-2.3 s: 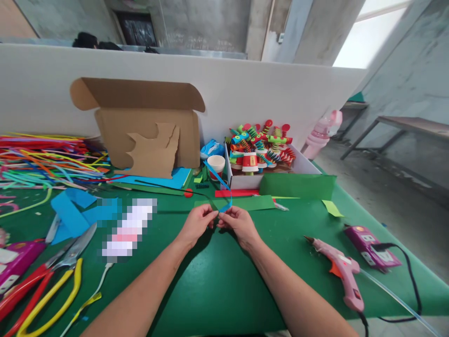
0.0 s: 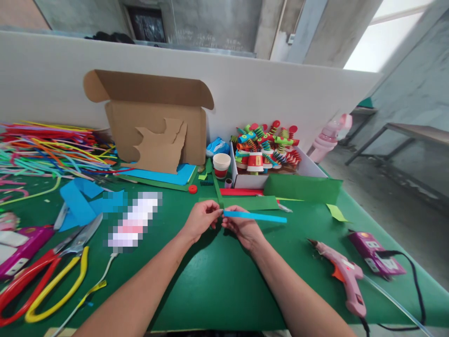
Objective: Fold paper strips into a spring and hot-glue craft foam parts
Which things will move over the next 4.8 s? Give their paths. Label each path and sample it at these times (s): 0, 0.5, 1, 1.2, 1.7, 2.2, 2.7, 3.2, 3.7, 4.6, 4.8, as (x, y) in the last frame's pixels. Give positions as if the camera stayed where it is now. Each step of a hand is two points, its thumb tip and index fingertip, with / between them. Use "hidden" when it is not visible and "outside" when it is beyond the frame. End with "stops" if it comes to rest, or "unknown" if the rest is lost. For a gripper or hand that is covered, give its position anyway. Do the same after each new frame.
right hand: (224, 211)/(226, 212) (222, 211)/(227, 212) (221, 211)/(228, 213) (220, 213)/(225, 210) (222, 211)/(225, 210) (216, 217)/(219, 217) (217, 217)/(219, 217) (224, 209)/(228, 211) (224, 209)/(227, 211) (223, 209)/(226, 213) (232, 202)/(230, 202)

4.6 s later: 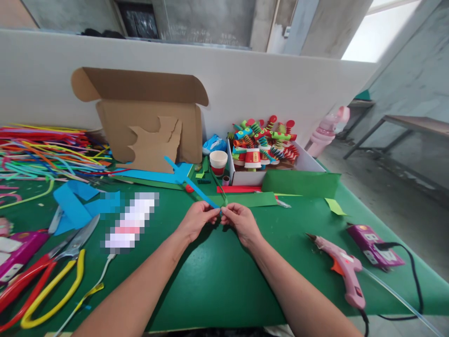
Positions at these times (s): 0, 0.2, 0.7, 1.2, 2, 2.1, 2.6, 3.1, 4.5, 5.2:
left hand: (226, 210)/(219, 214) (226, 216)/(219, 216) (220, 206)/(212, 209) (225, 209)/(216, 213) (225, 210)/(218, 212) (224, 209)/(217, 212) (226, 208)/(218, 212) (226, 208)/(222, 211) (226, 208)/(221, 206) (221, 204)/(218, 203)
right hand: (220, 207)/(224, 211) (229, 199)/(227, 200) (248, 188)/(247, 192) (218, 207)/(221, 211) (221, 207)/(221, 209) (220, 209)/(223, 208) (220, 208)/(224, 210) (219, 207)/(220, 206) (221, 209)/(225, 210) (236, 200)/(236, 190)

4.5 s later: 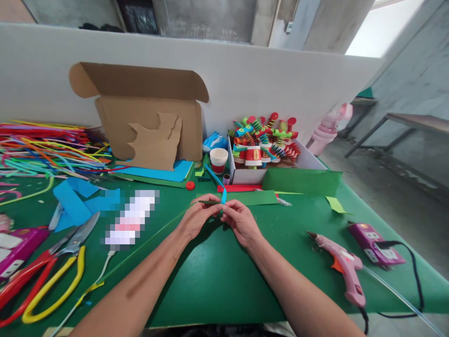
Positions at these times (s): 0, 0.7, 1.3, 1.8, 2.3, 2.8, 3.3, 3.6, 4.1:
interfolded blue and green paper strips: (222, 203) (219, 202) (220, 207) (223, 207) (224, 210) (224, 213) (223, 212) (223, 211) (221, 217)
left hand: (226, 205)/(221, 204) (221, 202)/(218, 201) (224, 206)/(217, 204) (226, 203)/(220, 210) (229, 206)/(224, 210) (223, 203)/(221, 204) (229, 212)/(220, 212) (228, 210)/(221, 216) (224, 211)/(221, 216)
right hand: (221, 207)/(225, 207) (237, 198)/(237, 188) (220, 207)/(221, 208) (223, 207)/(225, 209) (223, 203)/(225, 211) (224, 208)/(228, 211) (224, 212)/(223, 212) (223, 213)/(222, 211) (221, 218)/(215, 206)

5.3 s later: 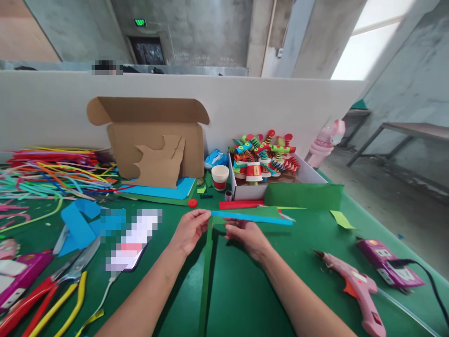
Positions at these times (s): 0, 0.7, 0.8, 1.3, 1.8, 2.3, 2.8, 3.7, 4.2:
interfolded blue and green paper strips: (213, 215) (229, 223) (230, 223) (225, 225) (222, 223) (221, 224) (224, 222) (222, 226) (226, 224)
left hand: (215, 212)/(210, 215) (225, 223)/(224, 221) (225, 228)/(228, 224) (229, 223)/(223, 226) (226, 221)/(218, 221) (218, 212)/(214, 220) (228, 223)/(222, 228) (225, 221)/(219, 224) (230, 224)/(224, 227)
right hand: (225, 226)/(226, 219) (227, 218)/(230, 223) (229, 218)/(232, 224) (225, 222)/(227, 226) (221, 224)/(222, 225) (222, 224)/(227, 228) stops

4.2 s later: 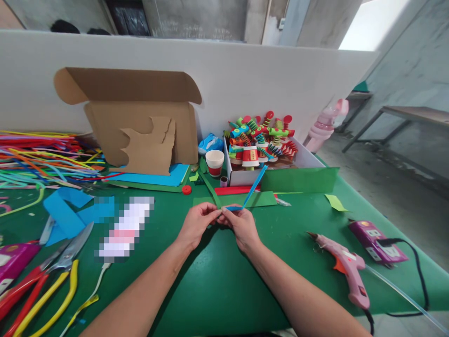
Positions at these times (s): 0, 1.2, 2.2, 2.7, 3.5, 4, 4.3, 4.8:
left hand: (226, 210)/(219, 213) (223, 209)/(217, 211) (218, 201)/(219, 212) (221, 214)/(216, 218) (222, 211)/(219, 215) stops
right hand: (220, 206)/(222, 211) (220, 209)/(221, 209) (219, 208)/(222, 211) (216, 215)/(218, 211) (218, 211)/(220, 209) (217, 210)/(219, 212) (217, 209)/(220, 213) (220, 206)/(223, 211)

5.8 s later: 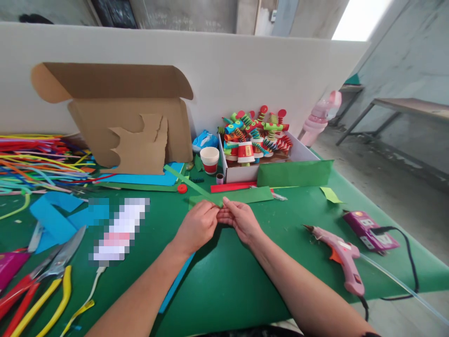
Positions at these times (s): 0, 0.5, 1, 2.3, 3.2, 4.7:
interfolded blue and green paper strips: (219, 205) (215, 212) (215, 214) (217, 209) stops
left hand: (214, 213)/(220, 219) (208, 210)/(221, 209) (217, 211)/(216, 212) (219, 204)/(217, 207) stops
right hand: (221, 196)/(222, 208) (218, 209)/(218, 210) (215, 211)/(218, 214) (216, 205)/(216, 204) (216, 209)/(218, 210) (214, 209)/(221, 212)

